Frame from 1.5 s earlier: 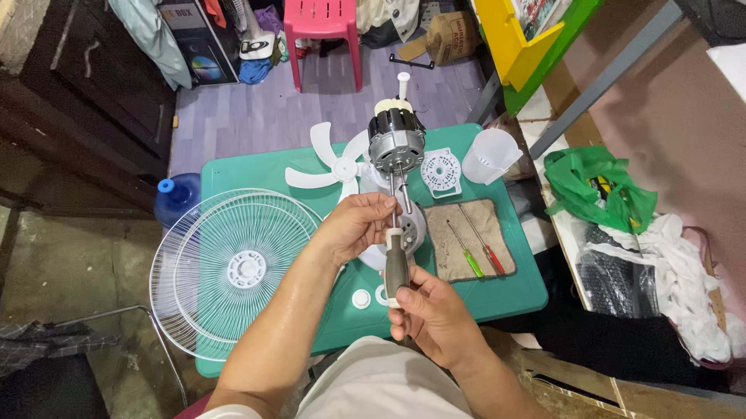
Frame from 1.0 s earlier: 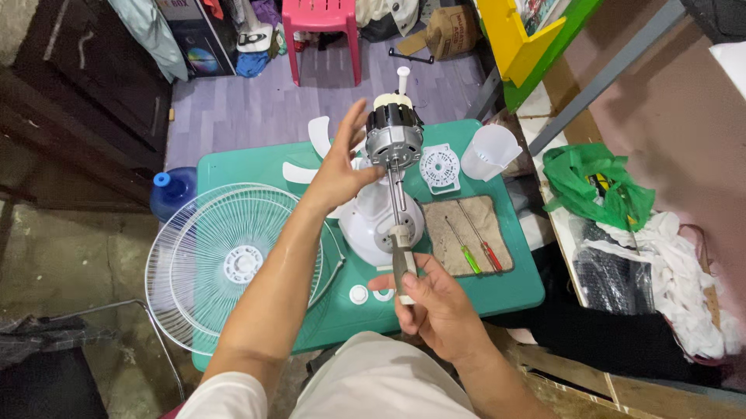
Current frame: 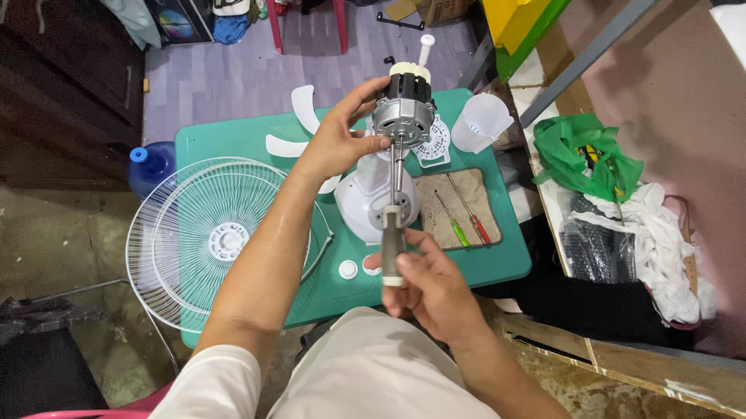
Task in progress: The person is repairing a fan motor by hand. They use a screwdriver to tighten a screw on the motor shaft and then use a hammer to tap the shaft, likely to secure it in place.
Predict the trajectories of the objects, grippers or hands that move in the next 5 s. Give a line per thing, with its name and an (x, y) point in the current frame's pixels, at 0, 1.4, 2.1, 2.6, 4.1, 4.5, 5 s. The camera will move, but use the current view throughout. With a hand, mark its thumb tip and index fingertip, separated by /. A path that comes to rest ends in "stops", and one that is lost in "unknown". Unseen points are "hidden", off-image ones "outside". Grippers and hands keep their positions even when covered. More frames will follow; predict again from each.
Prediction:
gray and cream handled screwdriver: (393, 226) (375, 222) (379, 218) (390, 221) stops
right hand: (404, 258)/(392, 237) (365, 261)/(377, 237) (383, 253)/(377, 243) (395, 246)/(385, 242) (409, 238)/(378, 236) (408, 232)/(374, 233) (401, 237)/(383, 237)

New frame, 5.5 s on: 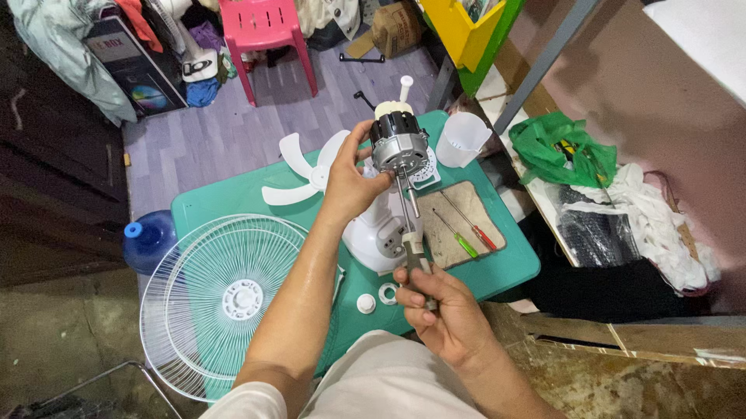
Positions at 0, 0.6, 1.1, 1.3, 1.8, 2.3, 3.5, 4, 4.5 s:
right hand: (421, 270)/(405, 270) (426, 270)/(412, 273) (423, 269)/(417, 268) (436, 259)/(419, 266) (424, 263)/(404, 273) (426, 260)/(404, 270) (411, 273)/(413, 267) (424, 262)/(396, 263) (422, 264)/(419, 269)

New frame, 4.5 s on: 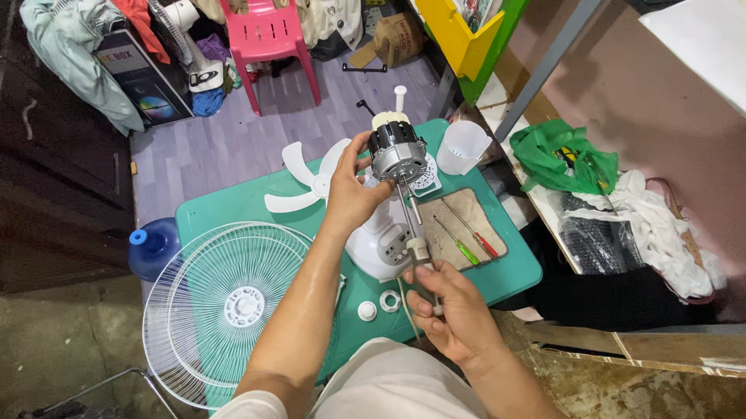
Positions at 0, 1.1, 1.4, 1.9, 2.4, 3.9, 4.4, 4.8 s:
right hand: (425, 269)/(421, 273) (437, 261)/(408, 270) (417, 278)/(417, 272) (432, 268)/(414, 271) (437, 266)/(421, 271) (437, 256)/(412, 256) (439, 250)/(413, 254) (442, 251)/(412, 254)

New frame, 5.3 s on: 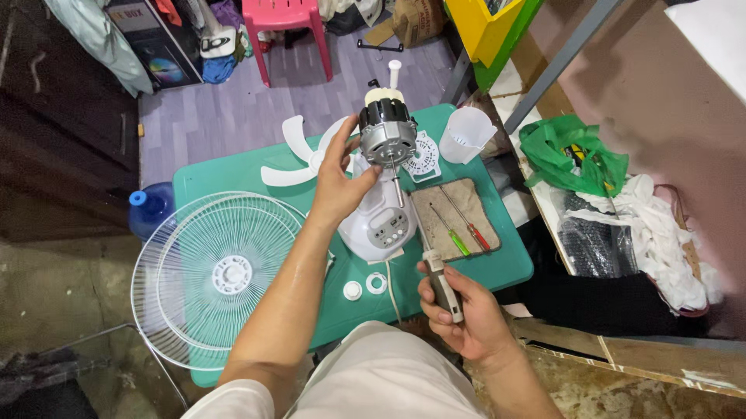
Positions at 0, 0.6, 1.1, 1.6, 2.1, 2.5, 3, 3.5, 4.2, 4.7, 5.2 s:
gray and cream handled screwdriver: (435, 267) (474, 268) (497, 261) (478, 219) (449, 217) (444, 219) (454, 205) (442, 207) (451, 198) (451, 197) (445, 205)
fan motor on white stand: (387, 132) (385, 133) (390, 133) (407, 137) (394, 138) (391, 137) (387, 135) stops
left hand: (379, 172)/(352, 115) (363, 192)/(349, 159) (365, 159)/(360, 147) (380, 168)/(359, 95) (385, 167)/(382, 106) (383, 166)/(377, 107) (384, 165)/(368, 102) stops
right hand: (450, 271)/(424, 269) (487, 273)/(465, 273) (507, 267)/(487, 264) (491, 236)/(476, 211) (459, 236)/(448, 211) (453, 236)/(444, 212) (456, 236)/(477, 200) (434, 240)/(462, 203) (453, 226)/(475, 207) (452, 224)/(471, 200) (468, 210)/(453, 206)

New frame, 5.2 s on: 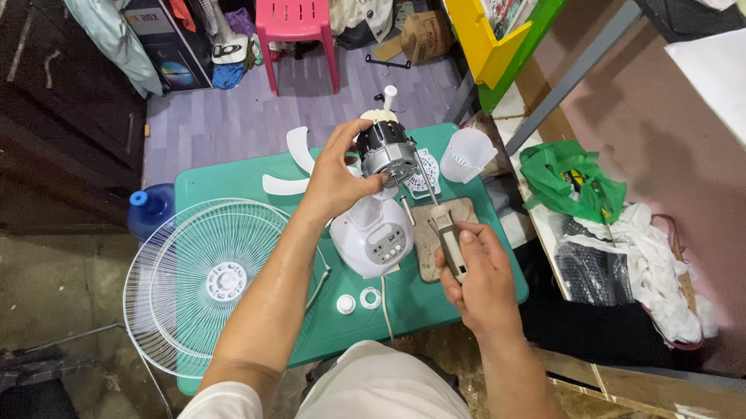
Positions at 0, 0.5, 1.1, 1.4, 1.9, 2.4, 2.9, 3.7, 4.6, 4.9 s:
gray and cream handled screwdriver: (444, 226) (451, 223) (445, 225) (446, 224) (416, 230) (408, 231) (406, 234) (392, 239) stops
right hand: (467, 232)/(452, 226) (444, 257)/(466, 222) (449, 242)/(450, 224) (466, 235)/(456, 221) (422, 251)/(430, 227) (414, 252)/(422, 231) (408, 256)/(417, 231) (379, 274)/(404, 227) (402, 252)/(401, 236) (403, 253)/(399, 239)

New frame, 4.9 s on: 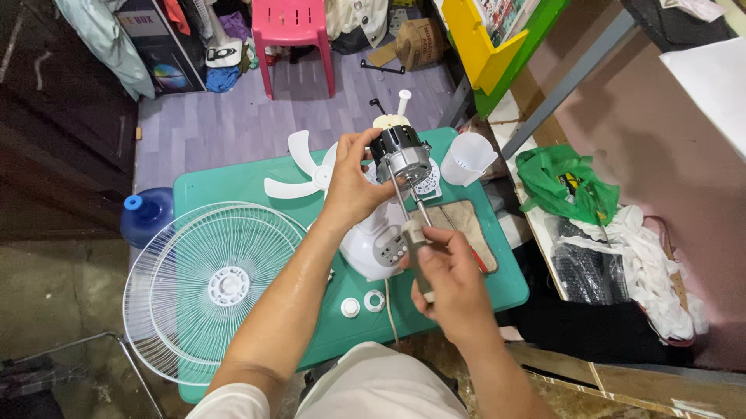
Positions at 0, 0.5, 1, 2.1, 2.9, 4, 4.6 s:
gray and cream handled screwdriver: (414, 237) (421, 232) (475, 241) (465, 237) (449, 236) (451, 238) (457, 234)
left hand: (403, 185)/(381, 131) (399, 185)/(380, 131) (401, 185)/(385, 130) (409, 184)/(392, 131) (402, 184)/(384, 135) (411, 187)/(400, 130) (409, 189)/(399, 132)
right hand: (425, 250)/(419, 237) (444, 234)/(425, 243) (495, 271)/(482, 237) (471, 259)/(466, 233) (455, 260)/(445, 241) (455, 248)/(444, 242) (462, 233)/(443, 241)

